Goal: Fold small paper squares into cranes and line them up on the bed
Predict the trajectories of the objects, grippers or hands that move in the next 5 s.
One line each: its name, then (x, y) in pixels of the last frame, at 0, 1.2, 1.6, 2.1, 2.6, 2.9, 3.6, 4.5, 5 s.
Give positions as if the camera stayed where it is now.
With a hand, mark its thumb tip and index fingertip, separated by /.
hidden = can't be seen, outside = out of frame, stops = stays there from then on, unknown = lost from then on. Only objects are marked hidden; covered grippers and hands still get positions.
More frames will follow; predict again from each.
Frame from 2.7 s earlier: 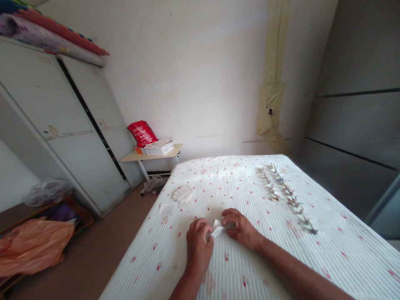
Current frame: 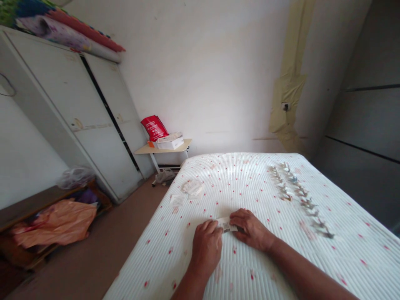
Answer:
left hand: (218, 234)/(225, 231) (210, 231)/(221, 227) (212, 230)/(222, 226) (215, 229)/(222, 227) (216, 227)/(218, 225) (217, 221)/(217, 223) (225, 221)/(219, 207) (224, 217)/(218, 204) (217, 233)/(228, 219)
right hand: (235, 232)/(230, 229) (247, 226)/(233, 213) (237, 225)/(228, 219) (239, 224)/(236, 225) (235, 227)/(235, 229) (230, 226)/(229, 221) (235, 214)/(237, 202) (235, 215)/(235, 200) (236, 214)/(238, 214)

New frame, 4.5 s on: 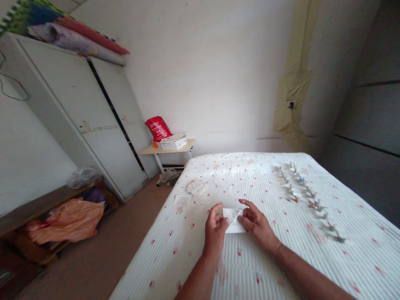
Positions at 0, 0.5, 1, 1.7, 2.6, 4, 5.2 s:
white printed paper square: (234, 221) (235, 221) (236, 221) (241, 227) (241, 228) (237, 220) (238, 220)
left hand: (228, 218)/(222, 206) (221, 234)/(233, 220) (225, 230)/(235, 222) (242, 246)/(242, 236) (238, 242)/(240, 235) (228, 225)/(231, 210) (231, 226)/(234, 225)
right hand: (239, 216)/(239, 201) (241, 216)/(242, 216) (243, 217)/(243, 220) (250, 222)/(246, 227) (253, 240)/(243, 232) (245, 214)/(247, 218) (244, 214)/(245, 216)

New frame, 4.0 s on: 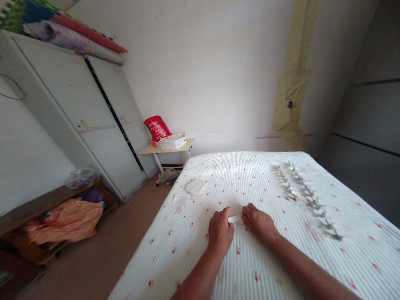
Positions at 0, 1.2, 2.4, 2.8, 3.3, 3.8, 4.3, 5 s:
left hand: (227, 224)/(230, 209) (230, 225)/(233, 224) (231, 226)/(233, 222) (231, 227)/(233, 222) (233, 222)/(231, 221) (228, 228)/(231, 220) (231, 225)/(231, 219) (229, 222)/(235, 216)
right hand: (244, 213)/(246, 217) (243, 212)/(244, 215) (245, 221)/(240, 213) (252, 215)/(245, 209) (243, 219)/(239, 223) (244, 220)/(239, 223) (242, 220)/(239, 221) (251, 214)/(242, 211)

